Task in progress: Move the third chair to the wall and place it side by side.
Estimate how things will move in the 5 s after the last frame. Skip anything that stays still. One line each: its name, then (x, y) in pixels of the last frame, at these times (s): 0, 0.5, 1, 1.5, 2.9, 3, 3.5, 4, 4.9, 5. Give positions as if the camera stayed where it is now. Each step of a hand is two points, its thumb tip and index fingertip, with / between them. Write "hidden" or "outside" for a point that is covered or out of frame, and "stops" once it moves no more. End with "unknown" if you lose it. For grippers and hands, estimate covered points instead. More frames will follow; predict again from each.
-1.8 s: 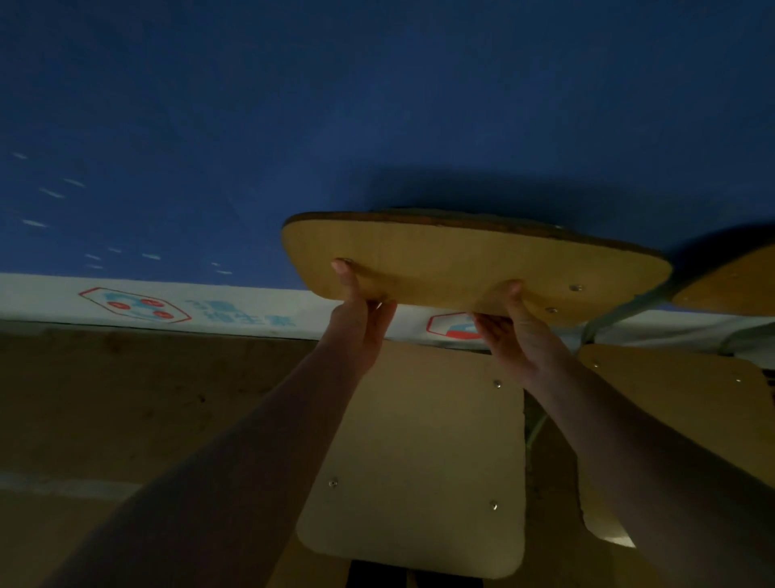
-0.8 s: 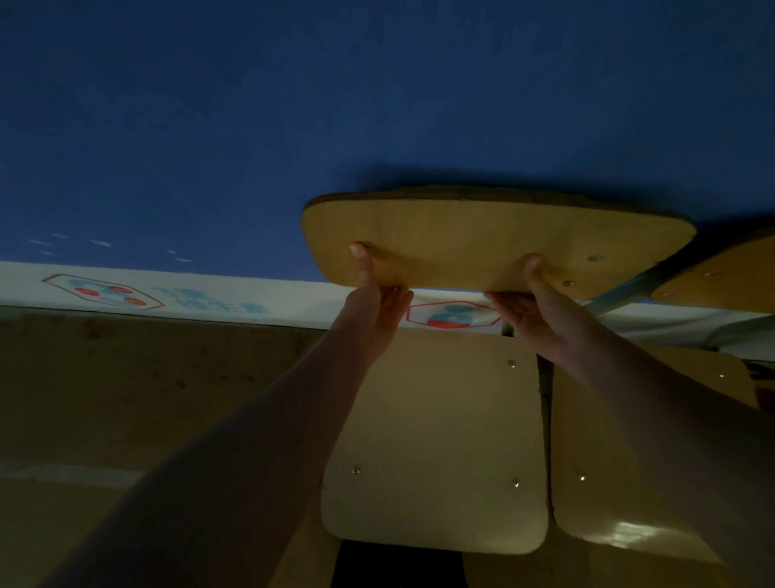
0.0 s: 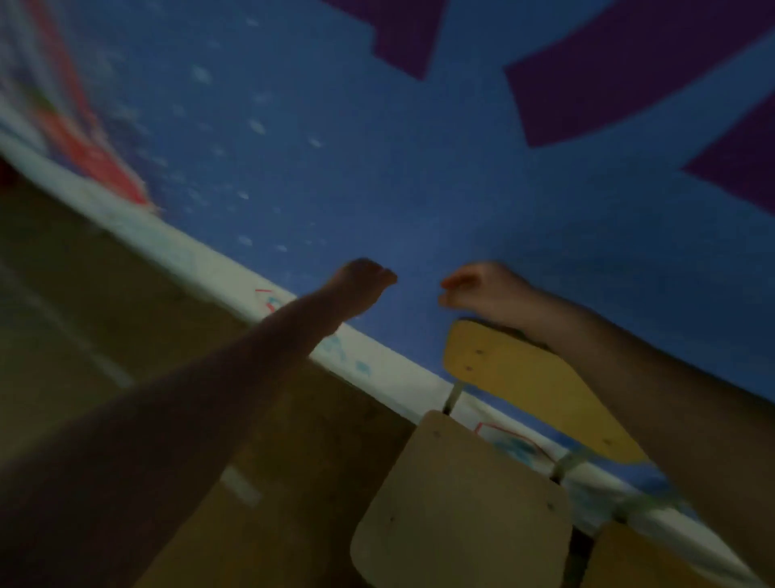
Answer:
left hand: (385, 276)/(378, 281) outside unknown
right hand: (435, 296)/(438, 284) outside unknown

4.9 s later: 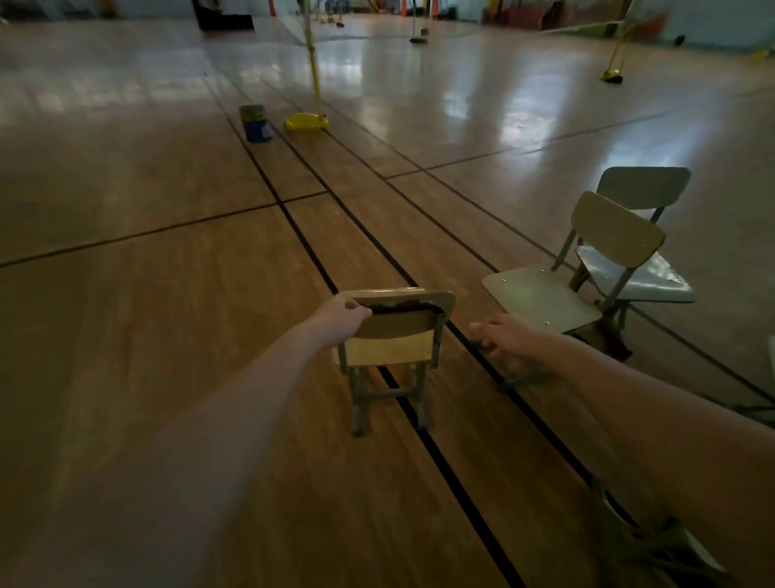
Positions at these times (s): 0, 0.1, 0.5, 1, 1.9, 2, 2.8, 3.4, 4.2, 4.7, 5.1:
wooden school chair with tan seat and rusty back bar: (390, 346) (390, 346) (390, 346) (387, 330) (386, 307) (386, 302) (384, 281) (384, 282) (361, 220) (289, 211) (202, 287)
left hand: (369, 307)/(360, 308) (376, 304)/(368, 306) (378, 300)/(365, 315) (365, 292)/(365, 309) (368, 225)/(361, 241) (368, 218)/(362, 232) (360, 191)/(358, 205) (361, 185)/(357, 203) (330, 114)/(325, 124) (223, 91)/(221, 108) (94, 170)/(101, 180)
right hand: (469, 325)/(476, 330) (465, 317)/(472, 326) (443, 291)/(441, 307) (416, 290)/(414, 314) (406, 221)/(411, 237) (405, 214)/(409, 230) (398, 189)/(402, 198) (397, 188)/(404, 202) (372, 110)/(377, 125) (269, 78)/(278, 90) (150, 147)/(164, 161)

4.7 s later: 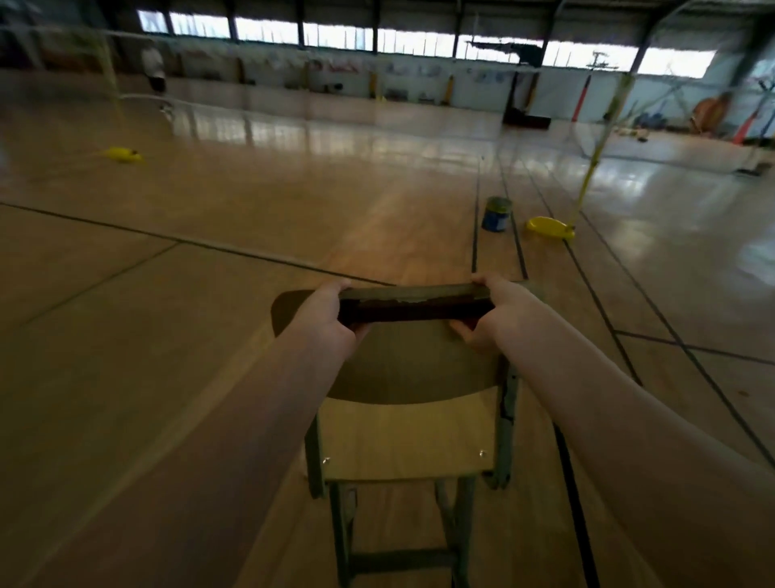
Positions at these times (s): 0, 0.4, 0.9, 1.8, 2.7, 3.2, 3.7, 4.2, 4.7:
wooden school chair with tan seat and rusty back bar: (408, 424) (176, 482) outside hidden hidden hidden hidden hidden hidden
left hand: (360, 279)/(352, 295) (97, 350)/(98, 366) outside unknown
right hand: (458, 272)/(465, 293) (224, 317)/(239, 336) outside unknown

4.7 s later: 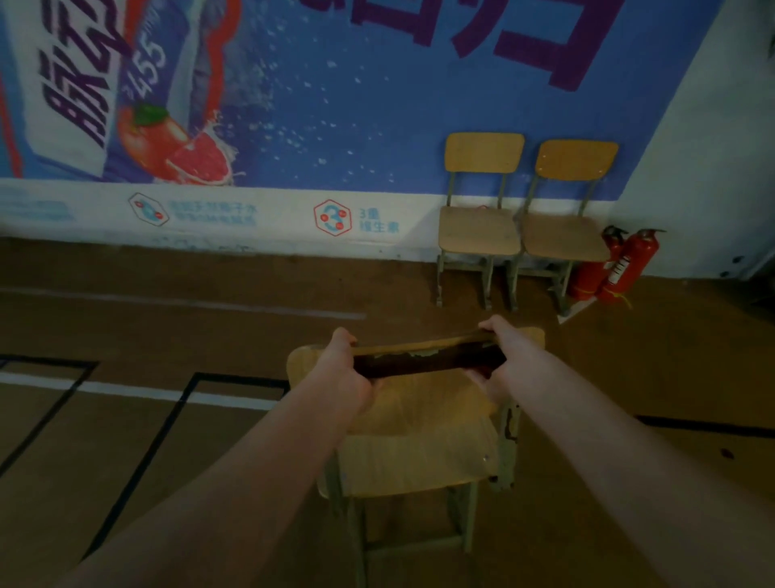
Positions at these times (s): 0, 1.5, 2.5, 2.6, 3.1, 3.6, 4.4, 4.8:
wooden school chair with tan seat and rusty back bar: (415, 446) (376, 174) (382, 165) (381, 167) (380, 187) (380, 194) (380, 198) (365, 195)
left hand: (371, 332)/(369, 353) (364, 136)/(359, 146) (366, 147)/(366, 157) (367, 150)/(366, 160) unknown
right hand: (466, 322)/(471, 344) (401, 137)/(404, 146) (400, 153)/(401, 160) (401, 154)/(402, 163) (403, 172)/(403, 183) (404, 189)/(404, 199) (412, 184)/(413, 189) (383, 193)/(382, 199)

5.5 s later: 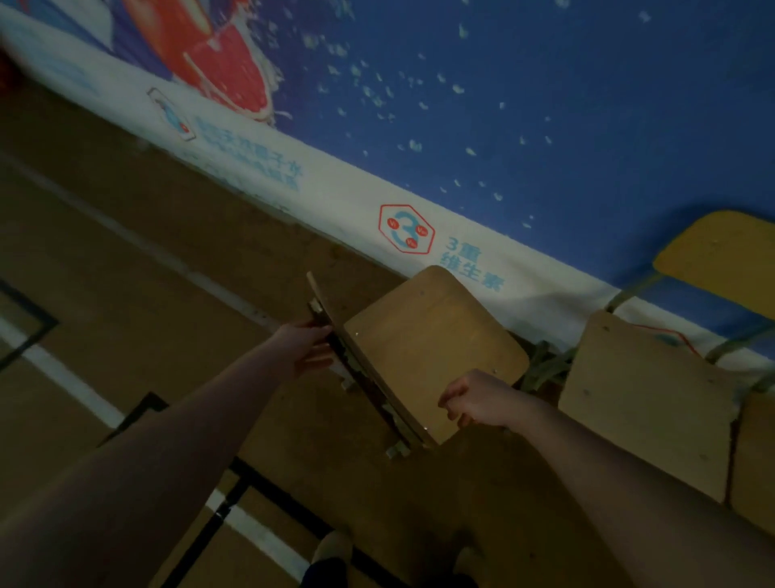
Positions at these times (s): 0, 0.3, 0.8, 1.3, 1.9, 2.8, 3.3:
wooden school chair with tan seat and rusty back bar: (406, 366) (424, 378) (431, 377) (440, 365) (447, 365) (439, 284) (508, 267)
left hand: (332, 331)/(333, 332) (351, 371)/(357, 374) (376, 381)/(372, 397) (404, 399)/(378, 423) (417, 411)/(383, 412) (359, 227)/(378, 214) (457, 185)/(470, 180)
right hand: (444, 403)/(436, 401) (485, 402)/(472, 401) (456, 326)/(442, 323) (362, 324)/(328, 313) (336, 300)/(324, 311) (494, 204)/(472, 192) (590, 212)/(579, 207)

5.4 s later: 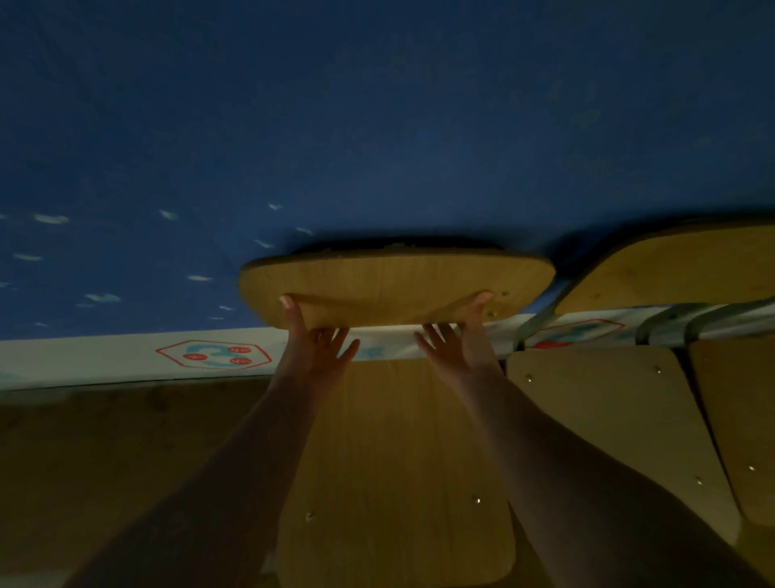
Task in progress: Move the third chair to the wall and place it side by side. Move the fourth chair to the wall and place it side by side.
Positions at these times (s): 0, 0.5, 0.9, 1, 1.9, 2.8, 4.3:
wooden school chair with tan seat and rusty back bar: (395, 382) (421, 378) (423, 376) (422, 376) (426, 389) (426, 389) hidden
left hand: (287, 299)/(332, 319) (320, 287)/(351, 312) (313, 292)/(353, 318) (312, 295)/(352, 321) (336, 299)/(340, 304) unknown
right hand: (479, 292)/(444, 315) (514, 280)/(476, 304) (509, 289)/(476, 313) (511, 293)/(480, 313) (505, 304)/(503, 295) unknown

